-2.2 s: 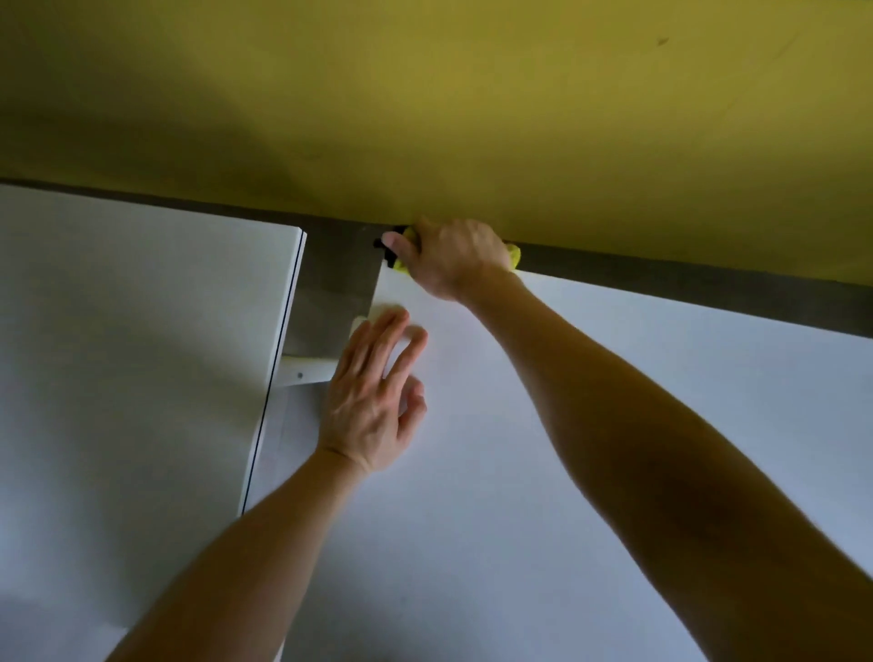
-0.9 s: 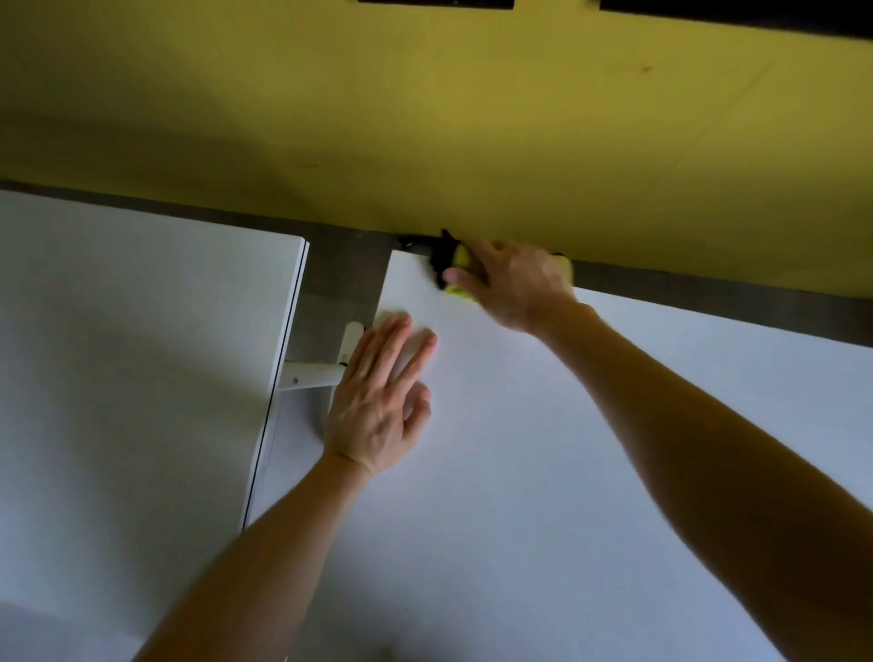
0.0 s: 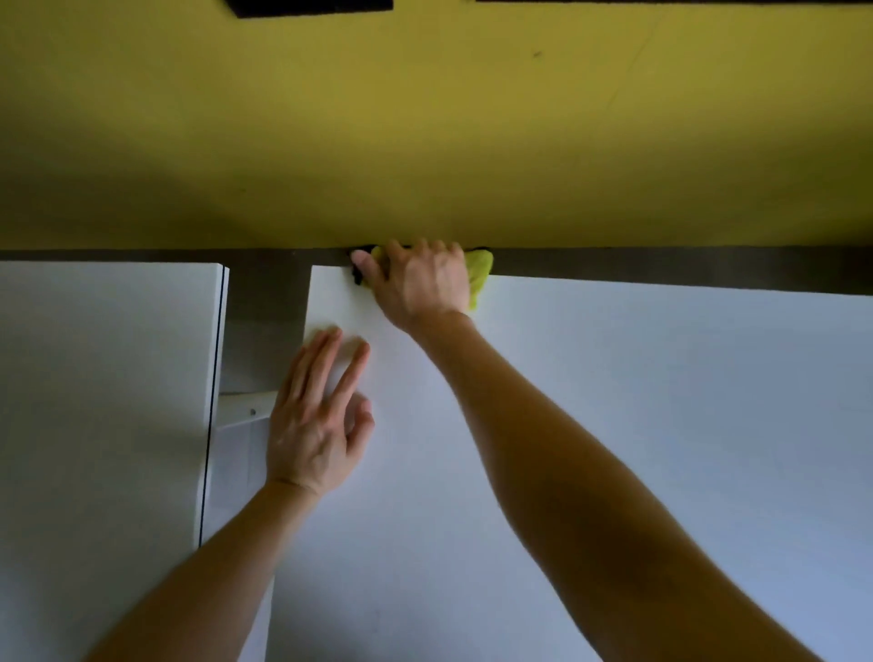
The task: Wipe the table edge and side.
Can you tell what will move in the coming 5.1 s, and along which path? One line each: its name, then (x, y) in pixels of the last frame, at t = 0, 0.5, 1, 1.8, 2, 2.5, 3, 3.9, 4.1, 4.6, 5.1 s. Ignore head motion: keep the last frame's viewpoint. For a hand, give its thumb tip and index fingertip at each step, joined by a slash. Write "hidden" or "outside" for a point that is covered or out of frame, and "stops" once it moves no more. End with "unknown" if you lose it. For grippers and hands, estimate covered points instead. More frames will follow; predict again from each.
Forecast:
yellow cloth with black trim: (426, 274) (653, 286) (686, 287) (778, 287) (695, 289) (818, 284) (752, 288) (727, 290) (657, 286) (783, 287) outside
left hand: (363, 394)/(356, 340) (366, 396)/(389, 348) (550, 388)/(533, 336) (572, 390)/(551, 336) (572, 389)/(545, 332) (570, 386)/(544, 332) (569, 388)/(545, 335) (568, 384)/(548, 331) (570, 390)/(545, 338) (794, 412)/(781, 355) (784, 414)/(771, 355)
right hand: (364, 256)/(402, 272) (590, 259)/(616, 284) (633, 283)/(656, 282) (728, 275)/(751, 288) (641, 246)/(650, 273) (770, 260)/(780, 282) (708, 263)/(725, 289) (691, 256)/(690, 290) (633, 281)/(636, 280) (760, 263)/(740, 278) outside

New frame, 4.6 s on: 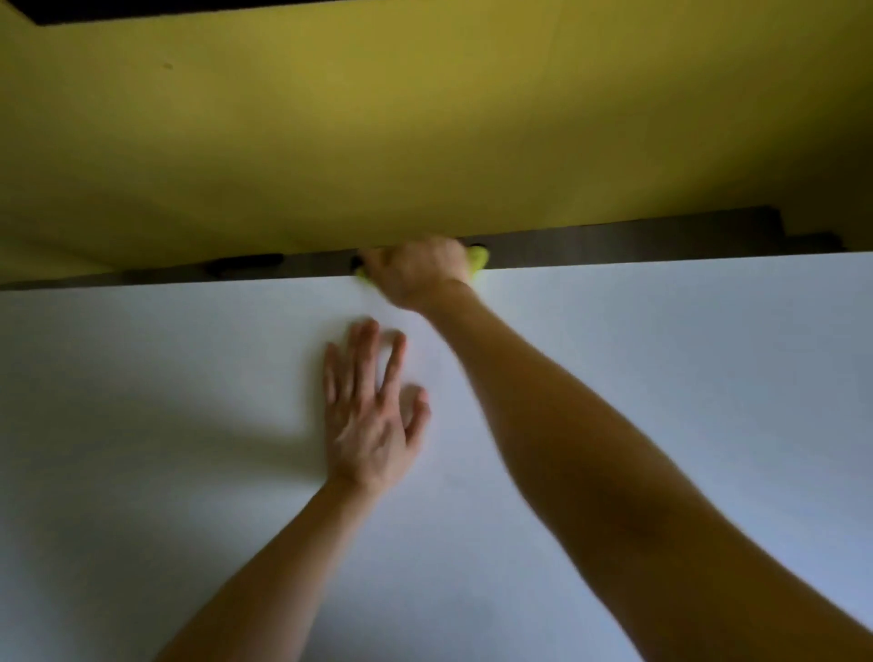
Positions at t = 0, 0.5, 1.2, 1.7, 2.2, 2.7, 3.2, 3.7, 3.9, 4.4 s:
yellow cloth with black trim: (421, 265) (554, 260) (409, 272) (587, 269) (676, 261) (604, 266) (588, 262) (772, 259) (575, 265) (754, 260)
left hand: (415, 385)/(388, 331) (415, 388)/(392, 332) (415, 385)/(389, 335) (416, 383)/(392, 330) (417, 383)/(397, 326) (510, 387)/(480, 338) (593, 382)/(577, 331) (594, 381)/(574, 328) stops
right hand: (366, 244)/(395, 260) (503, 241)/(528, 265) (361, 276)/(383, 270) (526, 258)/(553, 261) (624, 264)/(645, 245) (561, 276)/(572, 249) (541, 261)/(557, 263) (713, 235)/(732, 256) (527, 261)/(545, 268) (697, 235)/(718, 252)

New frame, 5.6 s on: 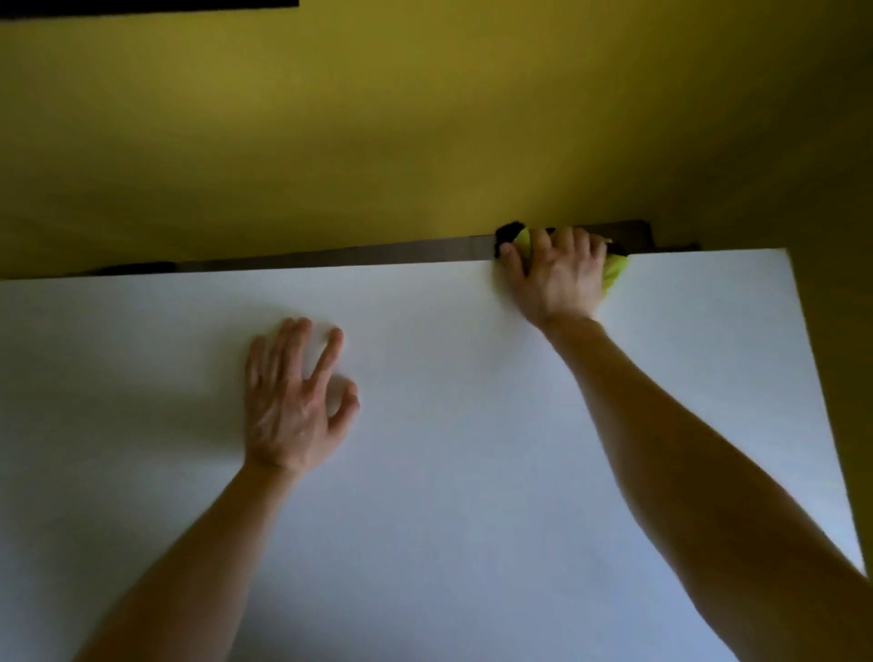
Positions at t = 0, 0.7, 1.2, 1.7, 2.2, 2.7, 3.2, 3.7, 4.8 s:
yellow cloth with black trim: (562, 257) (533, 260) (670, 253) (690, 247) (673, 250) (657, 258) (611, 251) (765, 360) (775, 585)
white rectangular table: (375, 471) (375, 471) (375, 471) (375, 471) (375, 471) (375, 471) (375, 471) (375, 471) (430, 550)
left hand: (344, 379)/(327, 329) (495, 385)/(476, 326) (499, 383)/(479, 328) (491, 373)/(473, 328) (520, 370)/(510, 321) (599, 371)/(595, 319) (601, 370)/(594, 320) (597, 367)/(600, 317) outside/(659, 564)
right hand: (511, 246)/(541, 255) (485, 245)/(506, 255) (613, 230)/(637, 247) (639, 239)/(662, 246) (631, 244)/(649, 244) (626, 259)/(633, 239) (571, 257)/(577, 244) (729, 368)/(744, 340) outside/(794, 564)

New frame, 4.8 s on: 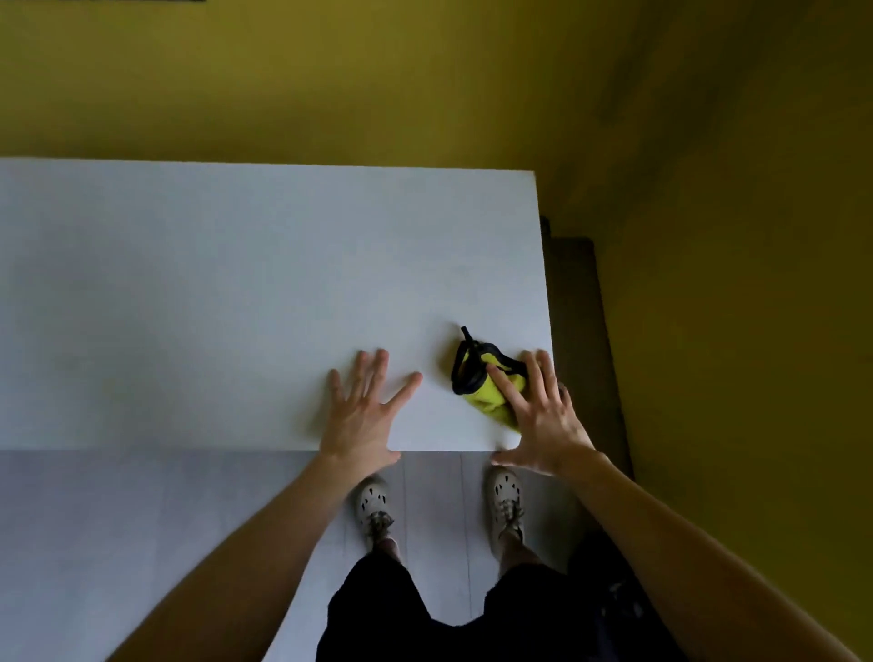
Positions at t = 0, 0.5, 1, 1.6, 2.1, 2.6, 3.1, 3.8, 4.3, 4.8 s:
yellow cloth with black trim: (491, 381) (484, 382) (470, 383) (488, 365) (485, 358) (457, 334) (252, 325) outside outside outside
white rectangular table: (218, 307) (206, 310) (200, 313) (219, 306) (241, 313) (218, 293) (218, 293) (218, 293) (218, 293) outside
left hand: (400, 462)/(414, 369) (411, 449)/(411, 363) (403, 448)/(406, 364) (431, 457)/(431, 366) (430, 445)/(424, 360) (408, 421)/(404, 334) (148, 389)/(144, 369) outside outside outside
right hand: (486, 463)/(499, 361) (494, 461)/(475, 364) (497, 467)/(455, 373) (489, 395)/(502, 339) (485, 383)/(500, 333) (457, 363)/(466, 315) (267, 352)/(274, 315) outside outside outside

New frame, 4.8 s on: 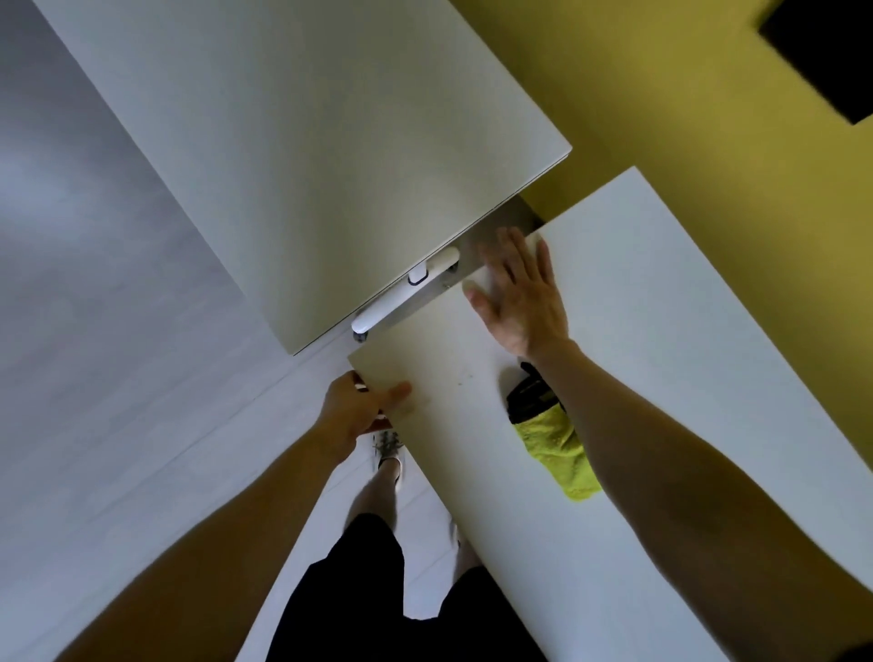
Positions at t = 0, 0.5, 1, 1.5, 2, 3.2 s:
white rectangular table: (689, 532) (664, 535) (687, 536) (681, 517) (614, 466) (606, 491)
left hand: (408, 388)/(388, 374) (395, 406)/(371, 385) (521, 326)/(516, 293) (682, 269)/(646, 272) (645, 235)/(616, 239) (390, 340)/(460, 261)
right hand: (472, 283)/(496, 237) (502, 287)/(531, 247) (650, 255)/(700, 245) (713, 301)/(698, 350) (678, 266)/(674, 319) (439, 301)/(511, 273)

